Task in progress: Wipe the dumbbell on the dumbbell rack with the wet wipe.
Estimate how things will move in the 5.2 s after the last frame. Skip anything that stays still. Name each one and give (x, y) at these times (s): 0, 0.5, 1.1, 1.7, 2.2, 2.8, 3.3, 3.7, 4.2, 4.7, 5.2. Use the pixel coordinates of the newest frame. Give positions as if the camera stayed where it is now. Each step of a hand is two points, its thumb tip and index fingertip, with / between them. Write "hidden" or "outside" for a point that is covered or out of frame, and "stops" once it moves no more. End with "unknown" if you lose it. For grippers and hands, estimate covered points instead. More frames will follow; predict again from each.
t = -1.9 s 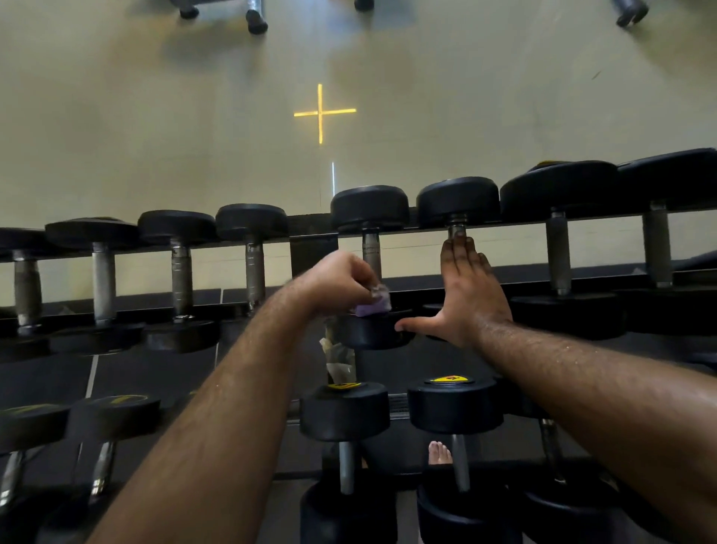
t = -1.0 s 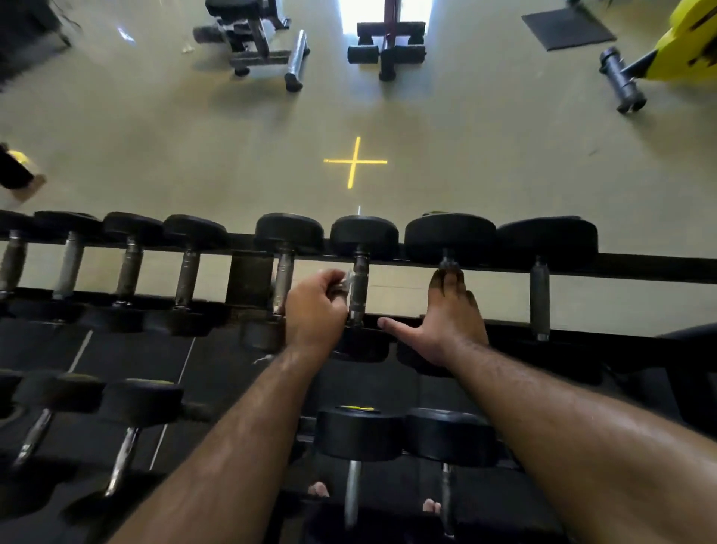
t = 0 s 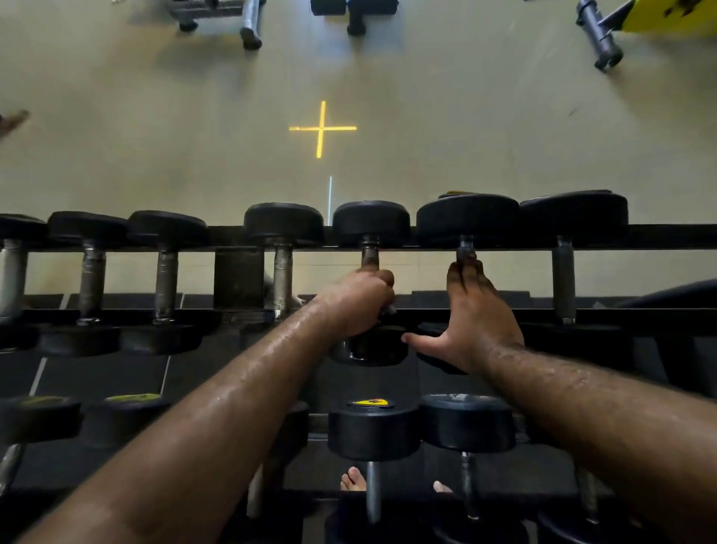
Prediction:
crumpled wet wipe: (388, 308) (362, 316) (381, 251) (403, 322) (361, 289) (288, 277) (322, 258) (378, 266) (386, 261) (359, 318) (370, 319)
left hand: (378, 309)/(387, 306) (353, 318)/(360, 317) (373, 267)/(386, 262) (404, 321)/(407, 320) (364, 288)/(365, 283) (293, 273)/(294, 268) (322, 257)/(327, 252) (375, 272)/(378, 264) (369, 281)/(384, 275) (345, 320)/(357, 321) (370, 312)/(373, 312)
right hand: (395, 333)/(455, 256) (393, 333)/(454, 256) (390, 340)/(455, 257) (392, 343)/(455, 257) (392, 359)/(436, 265) (338, 354)/(344, 340) (351, 382)/(356, 330) (391, 344)/(451, 266) (392, 349)/(442, 272) stops

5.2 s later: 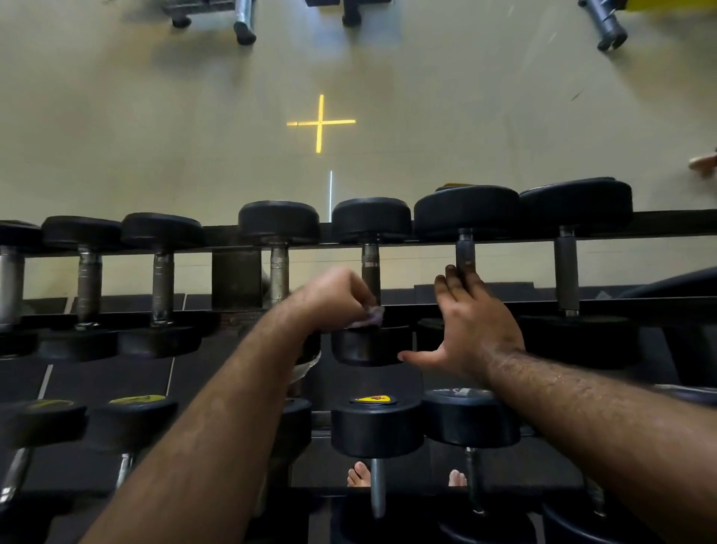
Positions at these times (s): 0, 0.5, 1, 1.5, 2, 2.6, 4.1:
crumpled wet wipe: (370, 317) (386, 305) (370, 300) (370, 276) (332, 271) (300, 245) (388, 319)
left hand: (370, 310)/(373, 310) (377, 300)/(393, 299) (359, 298)/(366, 289) (362, 277)/(371, 272) (323, 280)/(331, 270) (290, 249)/(293, 235) (380, 314)/(384, 311)
right hand: (394, 351)/(441, 272) (398, 352)/(442, 277) (395, 352)/(439, 274) (395, 353)/(449, 280) (367, 397)/(370, 308) (357, 373)/(345, 337) (400, 340)/(449, 255)

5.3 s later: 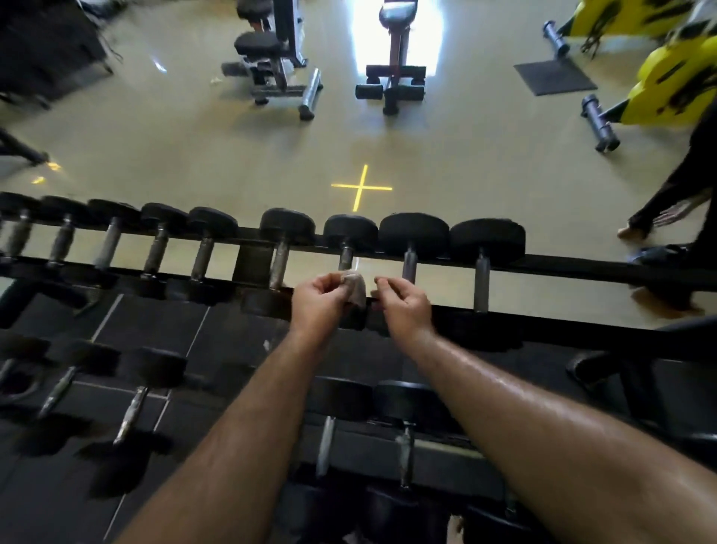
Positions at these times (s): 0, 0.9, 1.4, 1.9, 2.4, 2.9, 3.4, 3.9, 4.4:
crumpled wet wipe: (354, 288) (552, 215) (443, 189) (405, 227) (405, 273) (412, 250) (425, 255) (423, 276) (421, 299)
left hand: (357, 280)/(357, 280) (574, 225)/(563, 184) (442, 149)/(438, 164) (407, 219)/(403, 216) (408, 271)/(407, 269) (410, 255)/(413, 245) (417, 259)/(423, 256) (425, 277)/(426, 279) (415, 301)/(419, 299)
right hand: (376, 284)/(372, 284) (575, 209)/(566, 182) (467, 193)/(463, 187) (471, 222)/(471, 241) (460, 280)/(498, 255) (439, 289)/(489, 257) (431, 292)/(485, 262) (423, 300)/(482, 260) (422, 296)/(479, 265)

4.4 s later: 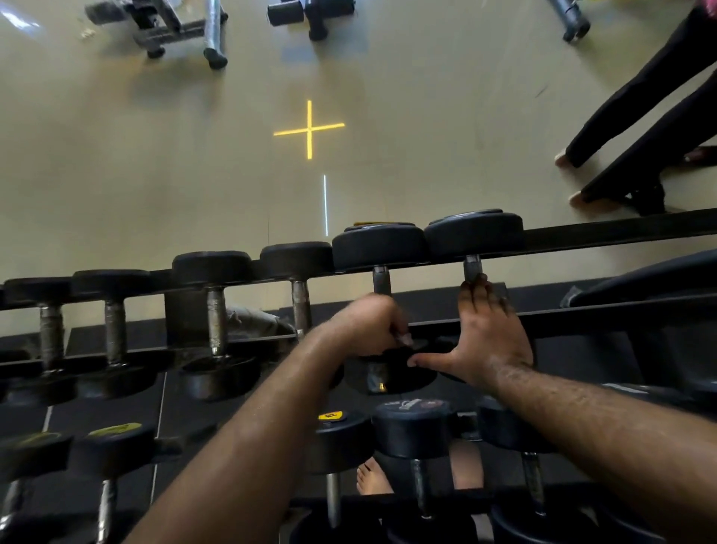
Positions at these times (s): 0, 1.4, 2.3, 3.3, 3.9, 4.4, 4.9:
crumpled wet wipe: (403, 338) (417, 332) hidden (389, 310) (398, 279) (378, 273) (365, 291)
left hand: (397, 344)/(401, 336) (410, 329)/(405, 328) (425, 337)/(423, 331) (375, 317)/(388, 309) (391, 288)/(396, 286) (376, 278)/(376, 275) (371, 297)/(370, 296)

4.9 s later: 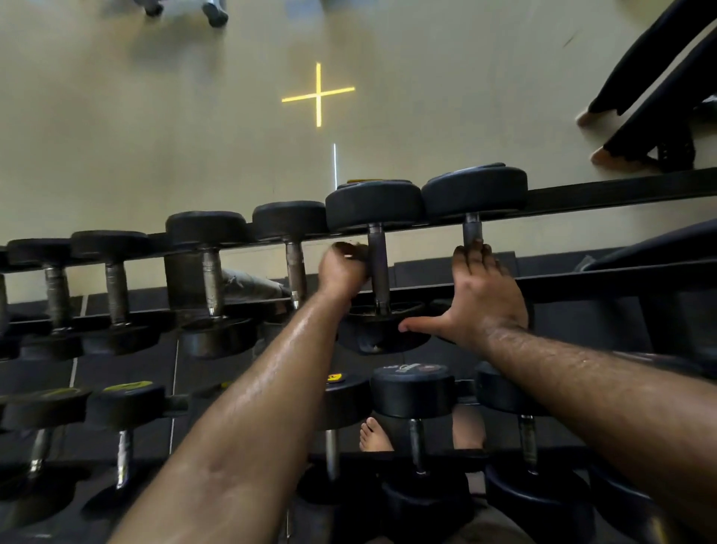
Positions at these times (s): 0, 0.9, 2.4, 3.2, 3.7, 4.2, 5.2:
crumpled wet wipe: (361, 254) (363, 258) (363, 278) (472, 277) (470, 231) (487, 223) (515, 276)
left hand: (366, 259)/(366, 259) (370, 248)/(379, 246) (351, 286)/(365, 283) (463, 270)/(474, 270) (465, 233)/(466, 225) (472, 238)/(479, 233) (506, 276)/(513, 271)
right hand: (393, 321)/(464, 246) (394, 321)/(462, 246) (393, 320)/(460, 245) (545, 262)/(601, 196) (558, 286)/(586, 206) (555, 287)/(581, 211) (556, 288)/(581, 212)

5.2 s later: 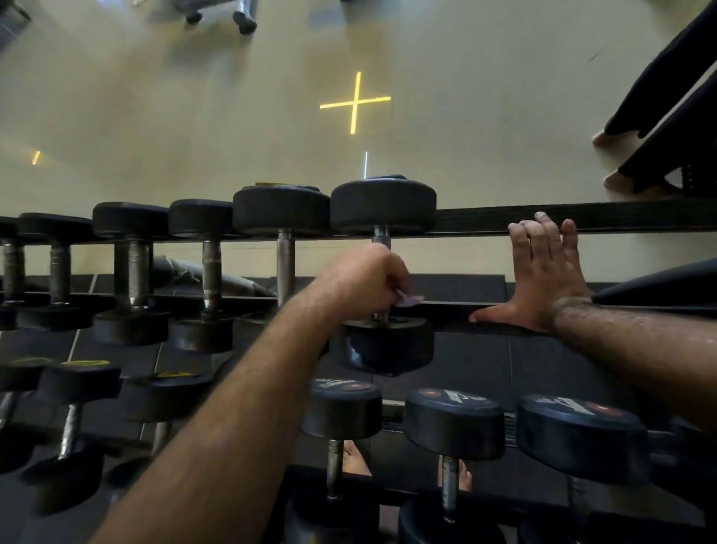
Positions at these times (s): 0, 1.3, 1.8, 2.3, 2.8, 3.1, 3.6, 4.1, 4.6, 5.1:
crumpled wet wipe: (407, 298) hidden (366, 304) hidden hidden hidden (351, 245) (390, 277) (382, 254) (358, 268)
left hand: (396, 297)/(406, 293) (353, 295)/(352, 295) (358, 283)/(353, 285) (393, 262)/(400, 260) (386, 301)/(397, 305) (396, 306)/(406, 310) (352, 244)/(355, 238) (373, 277)/(390, 276) (377, 264)/(387, 259) (350, 282)/(363, 272)

